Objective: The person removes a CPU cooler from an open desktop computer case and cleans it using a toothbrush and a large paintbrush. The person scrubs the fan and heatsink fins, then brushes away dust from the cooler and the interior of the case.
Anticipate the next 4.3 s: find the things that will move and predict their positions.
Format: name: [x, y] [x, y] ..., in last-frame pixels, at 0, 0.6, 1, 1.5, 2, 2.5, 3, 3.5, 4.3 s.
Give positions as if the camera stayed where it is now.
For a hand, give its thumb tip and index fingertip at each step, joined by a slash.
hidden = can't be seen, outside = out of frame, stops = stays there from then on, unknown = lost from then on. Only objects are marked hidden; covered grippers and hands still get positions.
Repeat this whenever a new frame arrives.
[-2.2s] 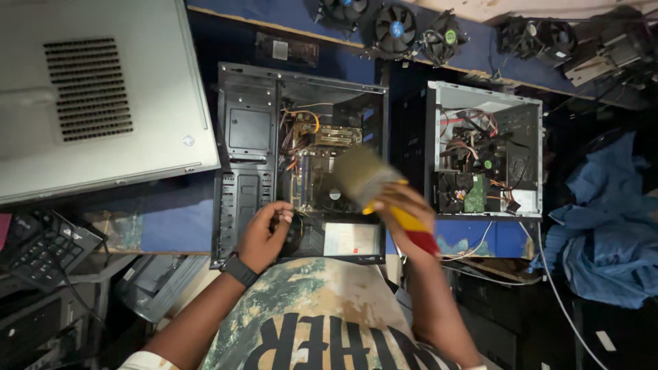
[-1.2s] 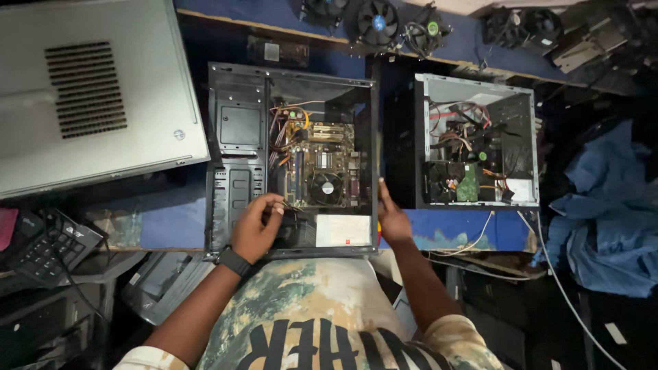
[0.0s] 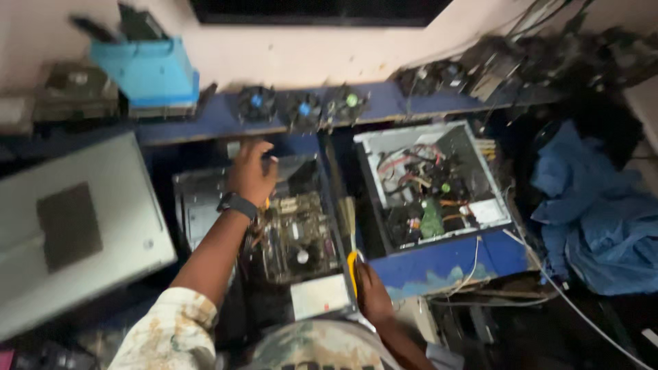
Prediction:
large paintbrush with yellow and red handle: [353, 247] [346, 234] stops
white and blue toothbrush: hidden [372, 269] [372, 265] [383, 270] [397, 271] [313, 290] [269, 288] [251, 300] [261, 269]
CPU cooler with blue fan label: [302, 111] [305, 105] [297, 99] [273, 154] [273, 233] [259, 266] [242, 270] [236, 270] [234, 267]
left hand: [274, 158]/[269, 145] [314, 125]/[305, 83] [312, 117]/[296, 74] [249, 147]/[262, 137] [215, 234]/[262, 200] [234, 282]/[232, 241] [222, 272]/[220, 245] [203, 270]/[214, 243] [205, 268]/[216, 239]
right hand: [364, 285]/[358, 261] [375, 281]/[379, 270] [376, 284]/[379, 267] [391, 292]/[395, 274] [401, 286]/[402, 273] [322, 299]/[318, 283] [287, 293]/[273, 284] [276, 303]/[266, 293] [277, 278]/[273, 277]

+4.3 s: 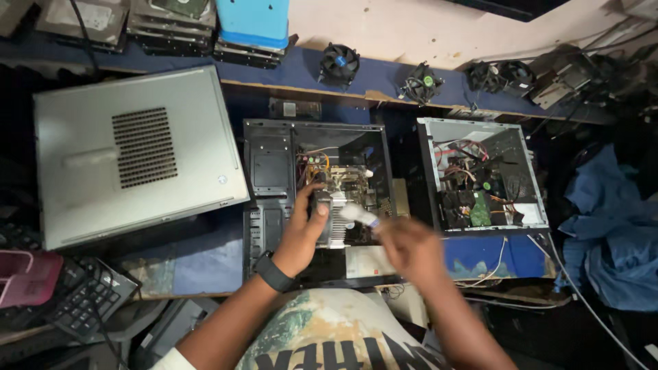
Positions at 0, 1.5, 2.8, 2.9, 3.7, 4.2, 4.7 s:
white and blue toothbrush: [368, 220] [371, 239] [398, 239] [388, 250] [408, 240] [397, 242] [418, 236]
CPU cooler with blue fan label: [328, 218] [328, 227] [333, 231] [341, 230] [363, 247] [365, 249] [364, 243]
left hand: [322, 207]/[321, 187] [337, 251]/[323, 194] [342, 258]/[319, 189] [348, 258]/[323, 192] [381, 275]/[353, 213] [383, 277]/[354, 215] [376, 269]/[342, 208]
right hand: [382, 231]/[378, 229] [376, 247]/[372, 231] [408, 245]/[406, 234] [406, 256]/[400, 240] [418, 251]/[413, 236] [415, 255]/[416, 252] [425, 248]/[423, 234]

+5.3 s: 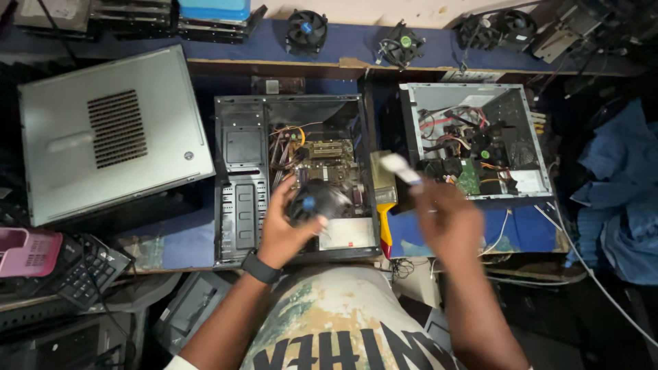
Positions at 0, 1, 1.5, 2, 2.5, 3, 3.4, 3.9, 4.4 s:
white and blue toothbrush: [408, 175] [347, 237] [412, 196] [387, 227] [415, 251] [413, 246] [422, 269] [431, 267] [410, 221]
CPU cooler with blue fan label: [318, 207] [326, 219] [313, 210] [344, 116] [366, 48] [357, 39] stops
CPU cooler with green fan label: [400, 46] [400, 46] [400, 46] [400, 46] [400, 46] [400, 46] [429, 55] [447, 36] [344, 152]
left hand: [323, 221]/[297, 176] [288, 201]/[328, 195] [274, 197]/[323, 191] [357, 135]/[336, 82] [371, 71]/[387, 27] [395, 82]/[420, 33] [429, 86]/[442, 41] [460, 57]/[454, 12] [302, 127]/[349, 118]
right hand: [417, 197]/[417, 192] [372, 241]/[372, 230] [417, 210]/[418, 205] [390, 236]/[389, 230] [415, 258]/[417, 251] [413, 254]/[414, 250] [420, 282]/[422, 277] [430, 283]/[429, 279] [415, 237]/[410, 229]

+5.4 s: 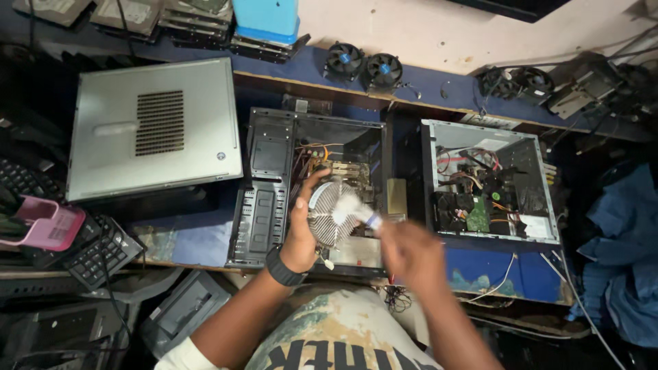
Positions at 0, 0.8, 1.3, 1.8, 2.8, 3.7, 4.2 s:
white and blue toothbrush: [368, 216] [373, 247] [384, 253] [386, 253] [425, 205] [349, 225] [321, 219]
CPU cooler with green fan label: [332, 213] [325, 207] [328, 207] [322, 205] [290, 196] [292, 192] [297, 185]
left hand: [299, 197]/[328, 171] [289, 187]/[334, 188] [294, 189]/[330, 191] [287, 186]/[329, 185] [252, 178]/[295, 174] [261, 170]/[305, 177] [264, 161]/[309, 167]
right hand: [386, 233]/[384, 221] [369, 237]/[365, 223] [367, 238]/[362, 225] [373, 237]/[370, 224] [396, 228]/[397, 224] [399, 243]/[399, 237] [406, 247]/[416, 246]

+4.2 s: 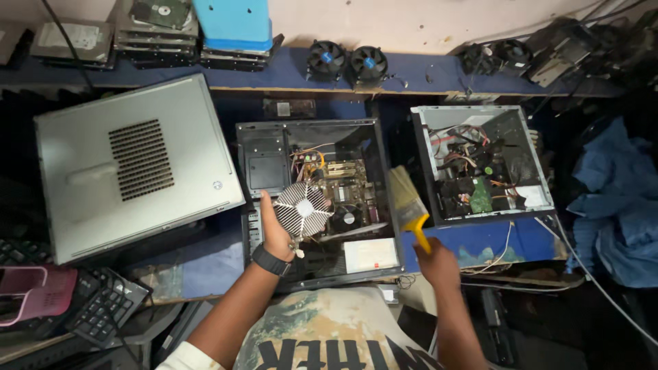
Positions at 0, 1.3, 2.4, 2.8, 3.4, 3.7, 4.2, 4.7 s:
large paintbrush with yellow and red handle: [410, 209] [394, 195] [378, 197] [407, 179] [392, 182] [387, 180] [353, 187] [393, 173]
CPU cooler with green fan label: [302, 210] [320, 191] [311, 174] [298, 179] [297, 170] [296, 170] [284, 166] [287, 174]
left hand: [263, 190]/[310, 187] [295, 173]/[320, 154] [310, 177]/[304, 152] [275, 164]/[292, 145] [276, 156]/[287, 134] [275, 156]/[286, 135] [249, 149]/[282, 133] [255, 153]/[299, 150]
right hand: [415, 245]/[424, 241] [437, 241]/[441, 224] [414, 239]/[418, 217] [438, 225]/[438, 208] [411, 229]/[417, 211] [406, 228]/[413, 207] [391, 231]/[395, 212] [419, 219]/[429, 196]

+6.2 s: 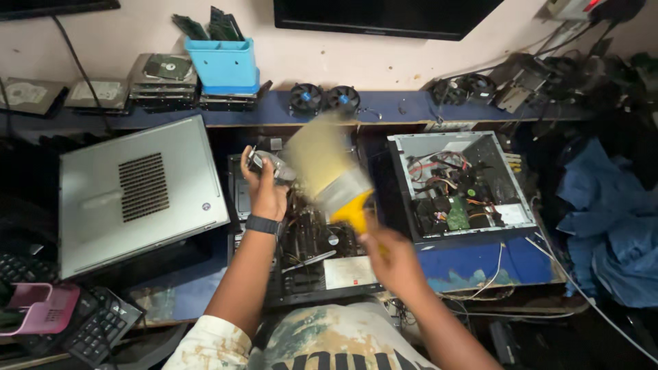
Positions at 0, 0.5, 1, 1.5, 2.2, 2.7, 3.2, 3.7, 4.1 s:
large paintbrush with yellow and red handle: [337, 187] [362, 184] [337, 205] [331, 209] [353, 209] [334, 221] [325, 218] [365, 190] [409, 198]
CPU cooler with green fan label: [271, 168] [274, 171] [274, 176] [270, 177] [281, 181] [276, 178] [271, 178] [288, 189] [256, 195]
left hand: [265, 162]/[250, 149] [269, 166]/[248, 152] [280, 171]/[255, 157] [276, 173]/[253, 160] [280, 177]/[258, 162] [281, 178]/[260, 160] [284, 180]/[258, 156] [278, 192]/[271, 161] [247, 185]/[230, 173]
right hand: [366, 238]/[364, 231] [378, 231]/[380, 208] [367, 250]/[367, 233] [362, 253]/[360, 227] [383, 254]/[381, 245] [371, 266]/[369, 244] [366, 263]/[359, 248] [399, 241]/[397, 222] [446, 249]/[451, 232]

